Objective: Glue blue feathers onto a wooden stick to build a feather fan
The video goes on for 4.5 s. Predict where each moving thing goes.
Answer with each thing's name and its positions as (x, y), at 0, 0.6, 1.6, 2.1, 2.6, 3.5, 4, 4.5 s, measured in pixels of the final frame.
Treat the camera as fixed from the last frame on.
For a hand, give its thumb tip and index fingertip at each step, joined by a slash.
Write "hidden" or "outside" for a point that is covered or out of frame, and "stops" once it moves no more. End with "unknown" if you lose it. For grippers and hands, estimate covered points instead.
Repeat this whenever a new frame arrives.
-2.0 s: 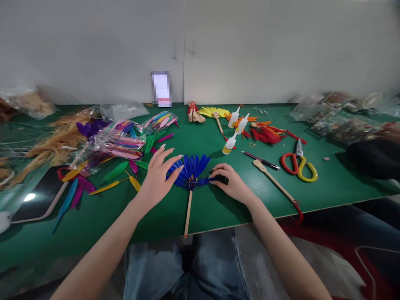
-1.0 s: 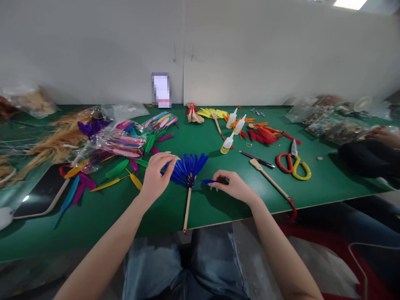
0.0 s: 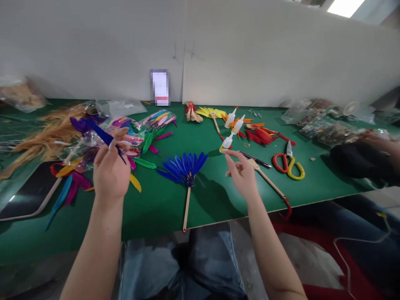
blue feather: (106, 138) (142, 145) (155, 147) (170, 154) (169, 155) hidden hidden hidden
left hand: (118, 144)/(124, 148) (147, 155)/(148, 162) (158, 157)/(162, 159) (174, 161)/(177, 165) (172, 159)/(176, 163) (181, 174)/(190, 168) (182, 176)/(190, 173) (181, 186)/(192, 181)
right hand: (226, 158)/(224, 154) (242, 162)/(237, 158) unknown

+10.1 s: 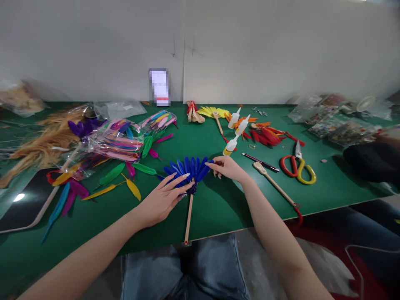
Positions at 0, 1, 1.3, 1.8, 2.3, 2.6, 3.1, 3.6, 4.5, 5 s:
blue feather: (183, 195) (184, 195) hidden hidden hidden hidden hidden hidden hidden (196, 230)
blue feather: (204, 172) (205, 170) (212, 163) (225, 174) (223, 177) (222, 177) (222, 177) (221, 179) (220, 177) (219, 172)
left hand: (182, 196)/(193, 187) (181, 196)/(194, 188) (177, 190)/(189, 183) (176, 190)/(190, 182) (178, 193)/(190, 185) (179, 194)/(191, 186) (179, 193)/(191, 185) (179, 193)/(191, 185) (178, 193)/(190, 185) (179, 224)/(193, 219)
right hand: (205, 166)/(214, 172) (205, 165)/(211, 172) (213, 157)/(217, 166) (227, 167)/(230, 178) (228, 172)/(229, 183) (227, 173)/(228, 183) (226, 174)/(228, 183) (226, 175)/(227, 183) (221, 179)/(221, 183) (208, 173)/(212, 181)

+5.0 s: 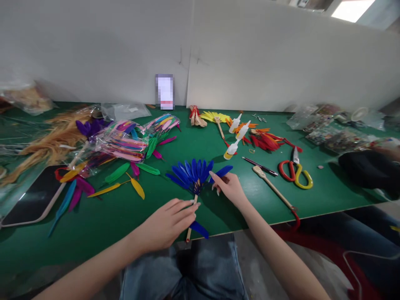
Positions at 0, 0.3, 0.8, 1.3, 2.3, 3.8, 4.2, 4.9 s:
blue feather: (221, 173) (222, 174) (222, 177) (221, 180) (222, 182) (221, 188) (222, 187) (220, 190)
right hand: (211, 174)/(214, 182) (212, 174)/(215, 183) (211, 177)/(217, 188) (211, 180)/(218, 193) (211, 181)/(212, 190) (211, 186)/(209, 189) stops

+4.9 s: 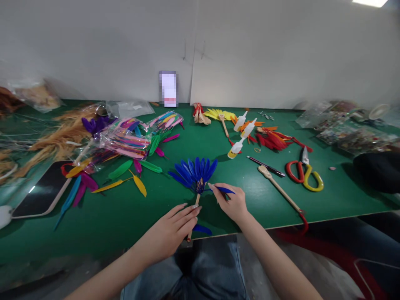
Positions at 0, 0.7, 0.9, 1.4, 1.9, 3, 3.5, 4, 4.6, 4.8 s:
blue feather: (200, 228) (200, 228) (200, 228) (200, 228) (200, 228) (200, 228) (178, 190) (187, 159) (186, 164) (189, 171)
blue feather: (223, 190) (221, 192) (221, 193) (221, 196) (220, 196) (224, 199) (231, 182) (221, 178) (219, 172) (218, 172)
left hand: (179, 228)/(197, 222) (180, 228)/(197, 222) (181, 228)/(198, 223) (181, 227)/(197, 223) (182, 227)/(197, 222) (181, 227)/(197, 221) (175, 200)/(186, 189) (188, 165)/(194, 162) (185, 171)/(192, 167) (188, 177)/(197, 172)
right hand: (212, 187)/(211, 189) (213, 188)/(210, 189) (212, 188)/(210, 190) (211, 192)/(209, 194) (211, 191)/(210, 192) (215, 194)/(213, 197) (223, 179)/(217, 183) (215, 174)/(216, 178) (213, 172)/(216, 172) (213, 174)/(215, 172)

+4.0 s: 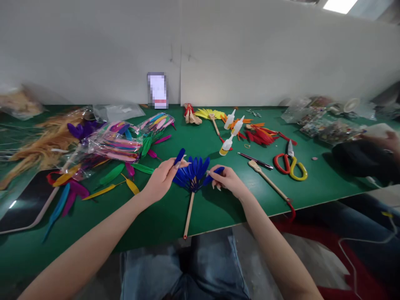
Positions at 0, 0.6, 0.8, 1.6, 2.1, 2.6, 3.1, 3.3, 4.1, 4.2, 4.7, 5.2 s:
blue feather: (179, 158) (179, 163) (182, 170) (193, 200) (195, 198) (196, 199) (196, 197) (196, 198) (196, 198) (196, 198) (196, 199) (193, 195)
left hand: (180, 164)/(186, 161) (178, 171)/(185, 166) (181, 176)/(191, 171) (177, 201)/(195, 193) (176, 201)/(196, 189) (176, 201)/(196, 189) (176, 202)/(196, 190) (177, 201)/(196, 190) (176, 202)/(196, 190) (176, 202)/(196, 190) (175, 203)/(195, 191) (178, 199)/(195, 187)
right hand: (207, 171)/(209, 175) (206, 169)/(209, 169) stops

